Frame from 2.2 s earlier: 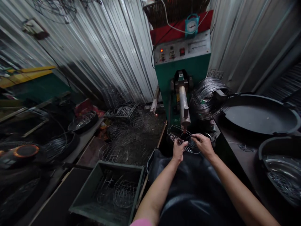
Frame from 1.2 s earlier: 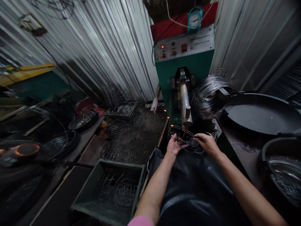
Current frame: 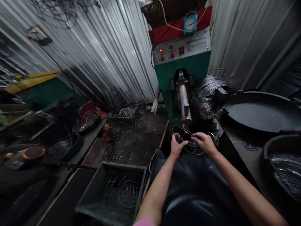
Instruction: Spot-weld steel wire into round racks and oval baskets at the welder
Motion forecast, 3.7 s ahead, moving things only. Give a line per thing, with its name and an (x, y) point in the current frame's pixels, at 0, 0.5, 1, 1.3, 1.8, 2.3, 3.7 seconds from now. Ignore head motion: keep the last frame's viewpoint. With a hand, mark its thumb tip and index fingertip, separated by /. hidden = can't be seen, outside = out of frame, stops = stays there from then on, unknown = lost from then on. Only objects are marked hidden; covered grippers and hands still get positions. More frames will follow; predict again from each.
round wire rack: (187, 139) (186, 140) (186, 138) (187, 140) (187, 138) (195, 140) (188, 141)
left hand: (187, 142)/(180, 136) (182, 140)/(176, 136) (177, 135)/(174, 136) (177, 135)/(175, 137) (198, 149)/(200, 141) (199, 144)/(201, 136) (186, 141)/(184, 132)
right hand: (192, 137)/(191, 138) (200, 146)/(200, 145) (193, 134)/(194, 137) (192, 134)/(193, 136) (198, 155)/(204, 140) (209, 149)/(211, 133) (195, 142)/(192, 129)

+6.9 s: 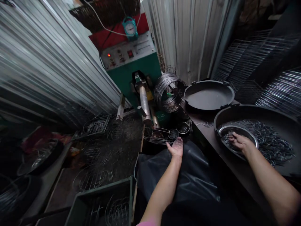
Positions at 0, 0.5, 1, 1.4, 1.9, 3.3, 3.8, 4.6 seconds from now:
round wire rack: (159, 136) (157, 136) (152, 135) (145, 139) (145, 147) (150, 140) (146, 136) (146, 139)
handful of small wire pieces: hidden hidden (204, 153) (197, 147) hidden hidden (194, 153) (193, 154)
left hand: (167, 143)/(175, 138) (168, 141)/(172, 139) (157, 147)/(160, 147) (152, 150)/(153, 151) (147, 159)/(148, 155) (147, 153)/(141, 150) (141, 152)/(139, 151) (140, 152)/(136, 152)
right hand: (230, 133)/(231, 134) (231, 137)/(230, 138) (204, 157)/(206, 156) (194, 151)/(193, 152) unknown

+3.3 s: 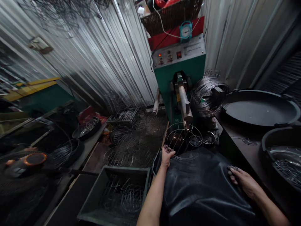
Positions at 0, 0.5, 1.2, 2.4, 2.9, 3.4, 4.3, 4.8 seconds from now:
round wire rack: (179, 140) (177, 135) (177, 137) (182, 126) stops
left hand: (174, 151)/(168, 146) (171, 148)/(167, 147) (170, 148)/(165, 147) (173, 129)/(167, 132) (172, 128)/(167, 131) stops

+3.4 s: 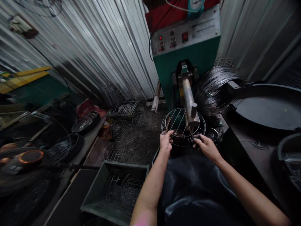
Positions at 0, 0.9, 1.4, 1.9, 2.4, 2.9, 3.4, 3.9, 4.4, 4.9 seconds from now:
round wire rack: (183, 127) (183, 128) (184, 128) (183, 128) (181, 129) (181, 129) (182, 130) (179, 135) (177, 138) (182, 135)
left hand: (173, 130)/(167, 132) (174, 128)/(169, 132) (173, 128)/(169, 132) (172, 130)/(165, 131) (171, 131)/(163, 131) (170, 131)/(164, 132) (165, 127)/(163, 130) (164, 133)/(161, 134) (163, 140)/(159, 142) (169, 139)/(165, 141)
right hand: (193, 138)/(192, 139) (217, 158)/(213, 155) (220, 164)/(221, 164) (200, 138)/(199, 138) (194, 139)/(194, 140) (195, 138)/(194, 138) (207, 143)/(205, 142) (217, 162)/(215, 159) (219, 165)/(216, 161) (204, 147)/(201, 146)

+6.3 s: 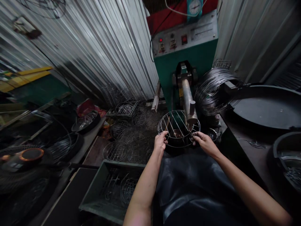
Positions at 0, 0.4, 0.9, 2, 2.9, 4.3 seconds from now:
right hand: (193, 136)/(192, 137) (192, 135)/(191, 136) (192, 135)/(192, 137) (211, 158)/(209, 159) (191, 137)/(191, 137) (211, 158)/(210, 157)

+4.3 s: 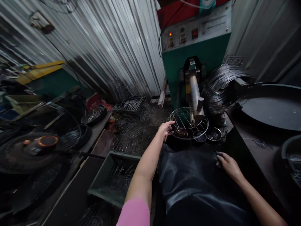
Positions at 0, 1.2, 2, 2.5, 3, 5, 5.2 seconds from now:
round wire rack: hidden (188, 122) (188, 125) (182, 125) (182, 125) (190, 122) (188, 122)
right hand: (216, 155)/(214, 155) (196, 133)/(194, 133) (208, 139)/(206, 135) outside outside unknown

